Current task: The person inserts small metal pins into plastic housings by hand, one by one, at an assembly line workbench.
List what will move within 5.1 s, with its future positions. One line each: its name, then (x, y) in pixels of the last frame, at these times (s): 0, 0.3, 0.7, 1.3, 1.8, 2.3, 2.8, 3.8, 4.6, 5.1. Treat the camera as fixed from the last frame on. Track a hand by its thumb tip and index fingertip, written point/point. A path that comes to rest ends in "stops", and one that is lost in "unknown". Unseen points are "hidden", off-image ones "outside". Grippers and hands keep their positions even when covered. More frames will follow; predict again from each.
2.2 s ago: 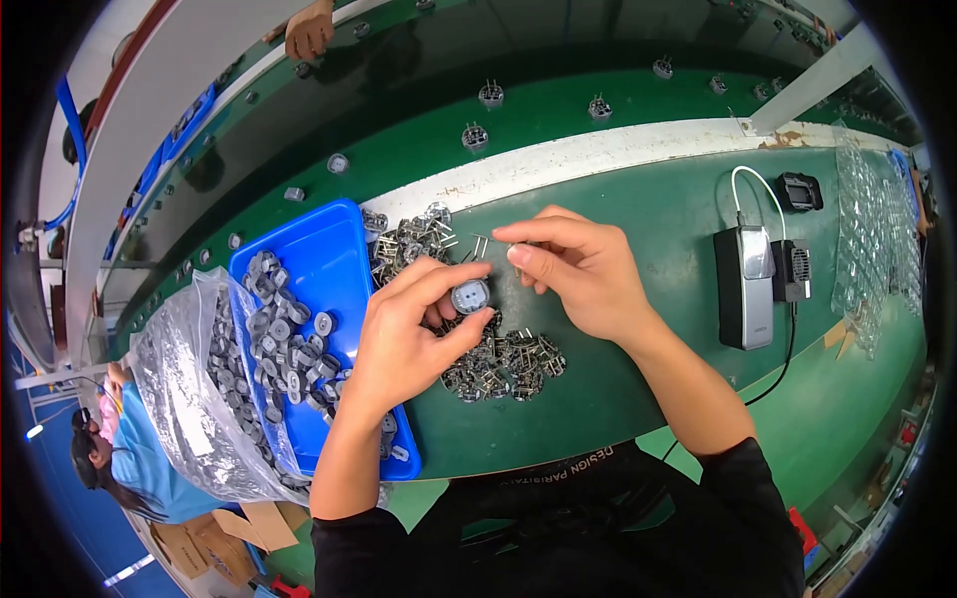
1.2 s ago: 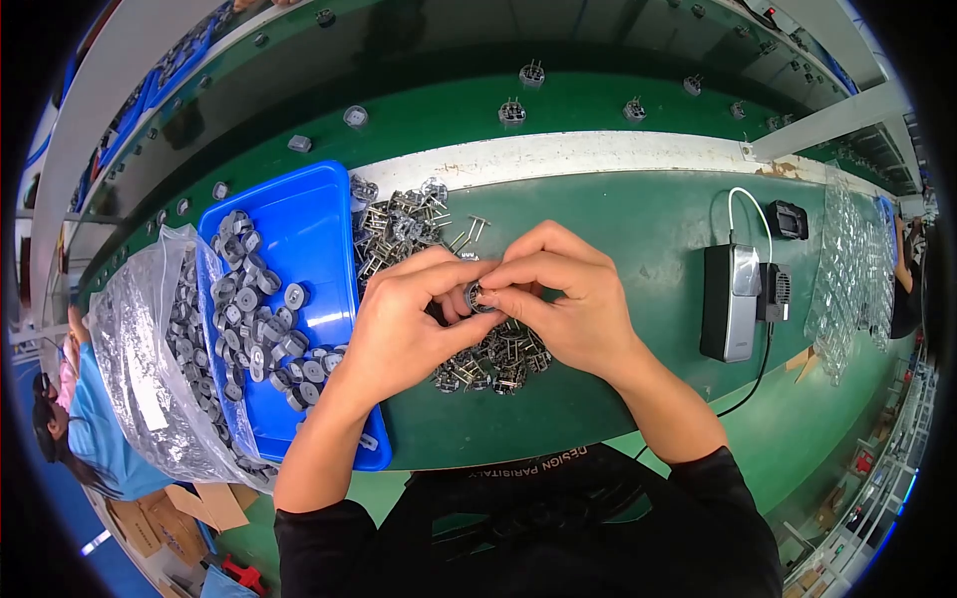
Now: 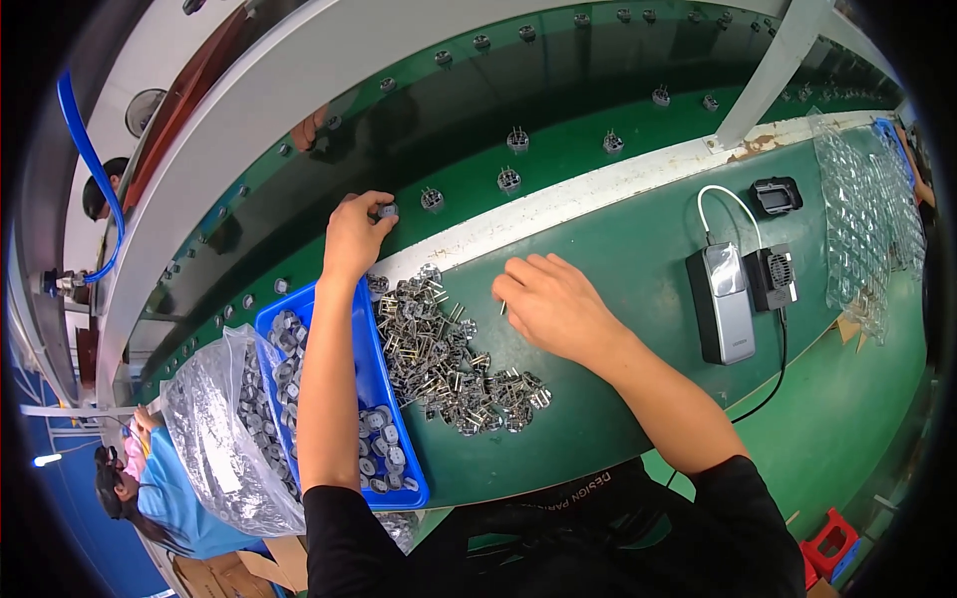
grey plastic housing: (387, 211) (412, 223) (480, 307) (433, 239) (508, 185) stops
grey plastic housing: (310, 265) (310, 265) (310, 265) hidden hidden (399, 212) (455, 310) (456, 339) (402, 217) (429, 207)
metal two-pin insert: (504, 306) (494, 298) (483, 302) (430, 236) (508, 181) stops
metal two-pin insert: hidden hidden hidden hidden hidden (495, 312) (470, 314) (456, 338) (401, 214) (429, 204)
left hand: (392, 221)/(386, 197) (421, 237)/(406, 215) (493, 331)/(472, 294) (429, 242)/(428, 225) (387, 206)/(387, 194) (396, 229)/(391, 210) (466, 342)/(453, 312) (492, 353)/(456, 329) (400, 208)/(397, 197) (350, 206)/(343, 196)
right hand: (518, 304)/(508, 295) (497, 306)/(496, 293) (492, 305)/(489, 297) (486, 317)/(476, 293) (487, 319)/(489, 312) (495, 312)/(494, 306) (478, 321)/(474, 314) (480, 336)/(477, 329) (486, 357)/(485, 350) (495, 338)/(502, 335)

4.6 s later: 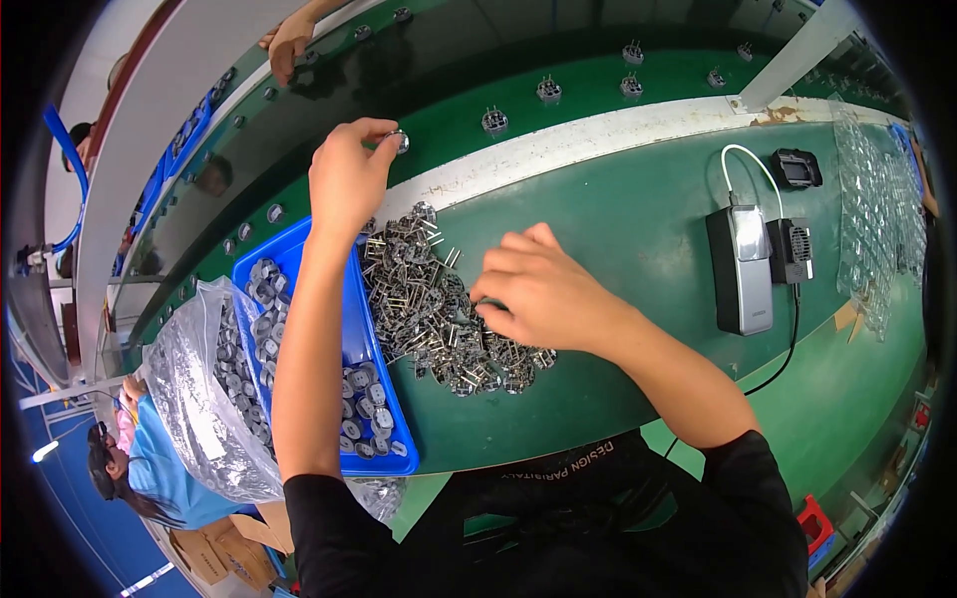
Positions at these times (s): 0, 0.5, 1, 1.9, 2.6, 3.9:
grey plastic housing: (399, 142) (432, 132) stops
grey plastic housing: (299, 200) (299, 200) (347, 148) (472, 294) (386, 166) (453, 117)
grey plastic housing: (275, 214) (275, 214) (275, 214) (275, 214) hidden (419, 253)
metal two-pin insert: (398, 139) (432, 129) stops
metal two-pin insert: hidden (483, 271) (482, 260) (487, 296) (390, 161) (454, 114)
metal two-pin insert: hidden (484, 308) (484, 308) hidden (480, 311) (482, 255)
left hand: (396, 141)/(393, 130) (340, 141)/(332, 131) (357, 175)/(346, 158) (497, 316)/(477, 275) (384, 165)/(381, 156) (432, 281)/(430, 240)
right hand: (486, 306)/(486, 299) (497, 285)/(505, 283) (497, 267)/(481, 260) (495, 287)/(495, 276) (506, 313)/(492, 303) (500, 265)/(491, 248)

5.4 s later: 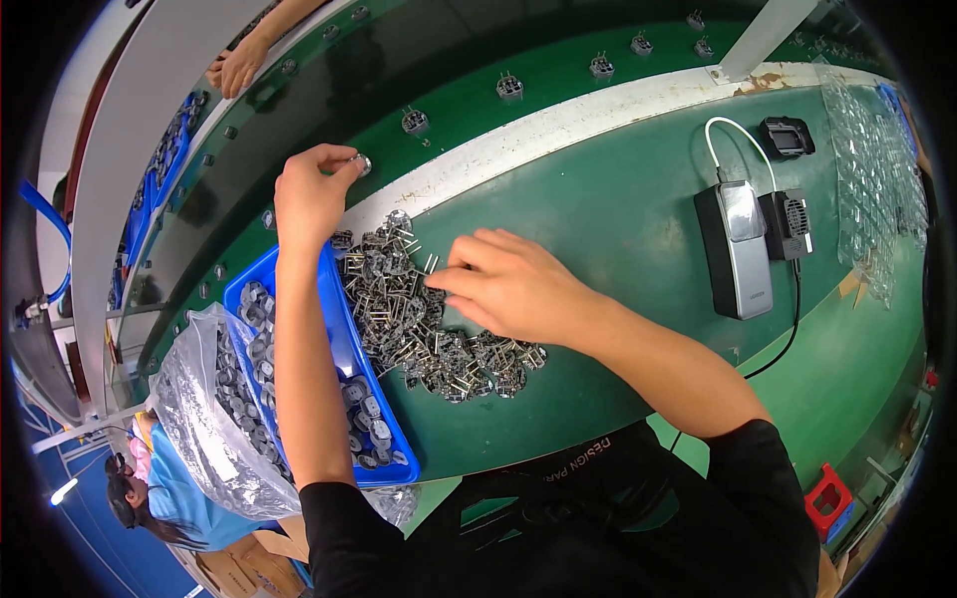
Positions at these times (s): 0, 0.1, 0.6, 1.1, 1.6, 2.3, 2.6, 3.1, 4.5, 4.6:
grey plastic housing: (360, 164) (355, 163) (394, 148) stops
grey plastic housing: hidden hidden (306, 188) (363, 235) (411, 291) (377, 187) (376, 157) (429, 126) stops
grey plastic housing: (269, 218) (269, 218) (269, 218) (269, 218) (269, 218) (269, 218) (295, 198) (316, 182) (490, 313) (506, 324)
metal two-pin insert: (359, 161) (353, 160) (394, 145) stops
metal two-pin insert: hidden hidden (441, 248) (458, 258) (419, 289) (374, 183) (377, 152) (428, 123) stops
metal two-pin insert: hidden hidden hidden hidden hidden hidden hidden (430, 285) (472, 276) (471, 266)
left hand: (357, 165)/(349, 155) (357, 160)/(347, 154) (308, 203)/(295, 183) (363, 264)/(344, 232) (439, 320)/(426, 274) (368, 216)/(364, 197) (355, 166)/(351, 158) (318, 194)/(304, 173) (469, 302)/(468, 264) (467, 296)/(462, 257)
right hand: (462, 300)/(433, 281) (456, 303)/(425, 285) (446, 272)/(447, 264) (462, 275)/(473, 265) (447, 290)/(441, 279) (474, 285)/(468, 275) (448, 314)/(430, 281) (448, 292)/(440, 281) (488, 267)/(473, 264) (488, 257)/(472, 251)

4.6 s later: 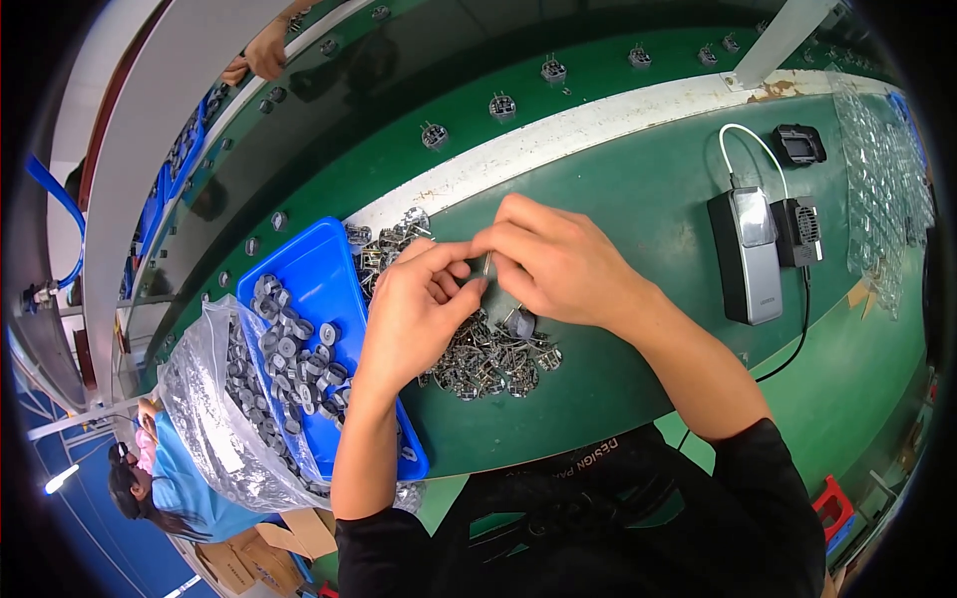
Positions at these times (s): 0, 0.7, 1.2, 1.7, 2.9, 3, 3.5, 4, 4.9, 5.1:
grey plastic housing: (520, 323) (485, 296) (462, 278) (458, 283) (435, 271) (445, 271) (454, 299) (449, 258) (392, 140) (392, 140)
grey plastic housing: (278, 221) (278, 221) (278, 221) (278, 221) (278, 221) (278, 221) (278, 221) (278, 221) (352, 163) (351, 158)
metal two-pin insert: (487, 265) (488, 267) (468, 260) (481, 242) (471, 263) (470, 276) (431, 300) (445, 256) (393, 136) (393, 136)
metal two-pin insert: hidden hidden hidden hidden (459, 168) (459, 168) (459, 168) (459, 168) (463, 225) (464, 241)
left hand: (483, 294)/(479, 255) (469, 292)/(461, 248) (471, 295)/(445, 249) (466, 297)/(447, 244) (470, 285)/(458, 243) (478, 288)/(463, 245) (509, 301)/(470, 284) (454, 256)/(456, 230) (367, 167)/(361, 141) (373, 167)/(364, 148)
right hand: (504, 256)/(489, 250) (495, 267)/(469, 255) (494, 260)/(472, 253) (506, 251)/(487, 238) (507, 273)/(485, 261) (502, 271)/(484, 256) (487, 288)/(483, 279) (499, 256)/(463, 227) (465, 177)/(472, 166) (476, 197)/(472, 185)

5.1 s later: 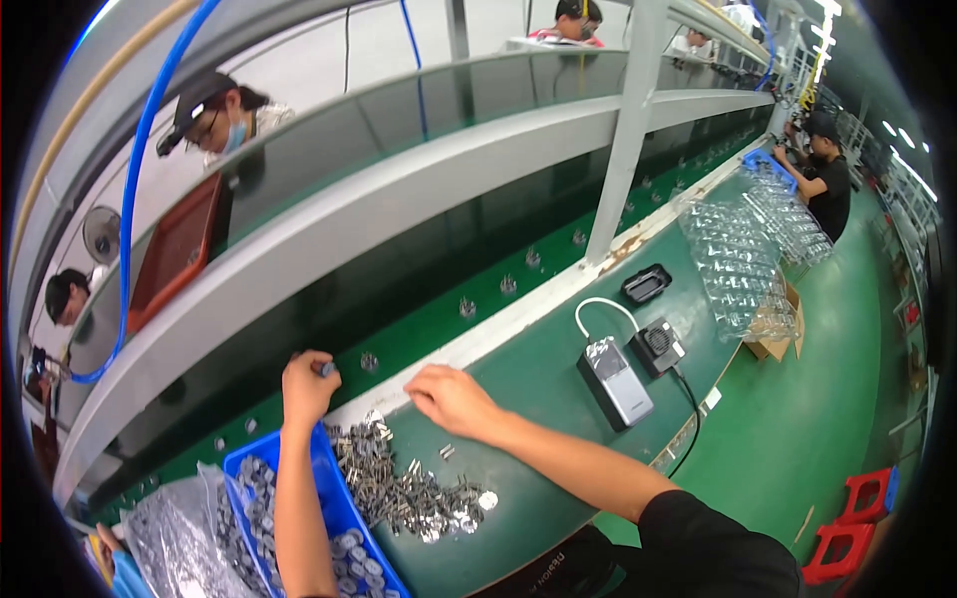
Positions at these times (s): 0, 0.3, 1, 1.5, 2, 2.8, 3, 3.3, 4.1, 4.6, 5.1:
grey plastic housing: (323, 368) (375, 436) (385, 452) (385, 444) (352, 355) (396, 328) stops
grey plastic housing: (281, 402) (281, 402) (281, 402) (281, 402) (303, 390) (332, 376) (328, 378) (353, 425) (385, 441) (362, 361) (370, 355)
grey plastic housing: (251, 425) (251, 425) (251, 425) (251, 425) (251, 425) (251, 425) (251, 425) (251, 425) (251, 425) (251, 425) (322, 380)
metal two-pin insert: (411, 421) (415, 435) (400, 451) (395, 443) (352, 353) (395, 326) stops
metal two-pin insert: (446, 451) hidden hidden hidden hidden (438, 407) (438, 409) (432, 424) (397, 443) (362, 359) (370, 353)
left hand: (334, 377)/(327, 362) (384, 450)/(374, 419) (416, 474)/(401, 446) (408, 456)/(403, 436) (349, 351)/(343, 346) (338, 383)/(335, 366) (339, 384)/(337, 367) (392, 438)/(371, 415) (426, 461)/(414, 425) (355, 360)/(352, 344) (315, 395)/(308, 371)
right hand: (414, 396)/(410, 389) (415, 431)/(412, 422) (420, 451)/(418, 442) (431, 450)/(416, 441) (449, 455)/(436, 446) (455, 399)/(437, 391) (461, 394)/(445, 388) (451, 420)/(442, 414) (434, 445)/(420, 436) (474, 475)/(482, 468) (452, 438)/(459, 435)

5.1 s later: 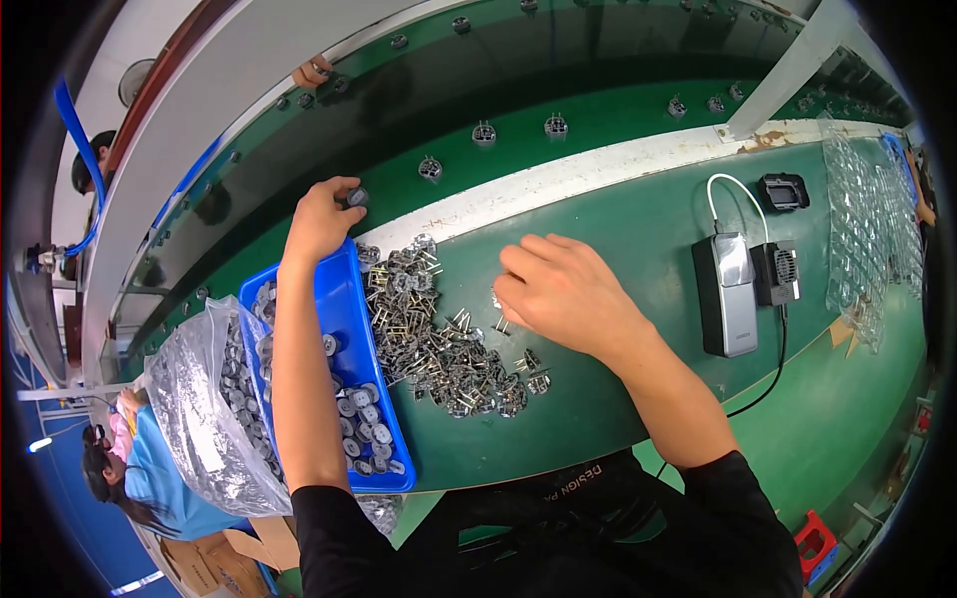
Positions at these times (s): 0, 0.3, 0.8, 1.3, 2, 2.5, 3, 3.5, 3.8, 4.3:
grey plastic housing: (356, 197) (380, 195) (439, 301) (452, 310) (407, 195) (449, 146) stops
grey plastic housing: (243, 263) (243, 263) (243, 263) (243, 263) (243, 263) (243, 263) (408, 199) (445, 181) (459, 212) (459, 302)
metal two-pin insert: (498, 300) (493, 295) (453, 297) (452, 308) (406, 192) (449, 143) stops
metal two-pin insert: hidden (492, 322) (492, 322) (494, 324) (497, 326) (484, 298) (488, 304) (481, 302) (476, 300) (466, 297)
left hand: (355, 210)/(351, 182) (396, 207)/(390, 179) (462, 324)/(463, 280) (481, 332)/(482, 288) (407, 194)/(404, 180) (348, 192)/(349, 167) (410, 209)/(406, 185) (444, 190)/(439, 170) (448, 236)/(449, 206) (474, 322)/(469, 275)
right hand: (515, 295)/(526, 295) (505, 296)/(514, 290) (487, 306)/(488, 294) (482, 308)/(480, 300) (518, 319)/(484, 320) (496, 306)/(490, 294) (491, 296)/(498, 293) (489, 303)/(499, 299) (490, 296)/(501, 291) (482, 294)/(479, 283)

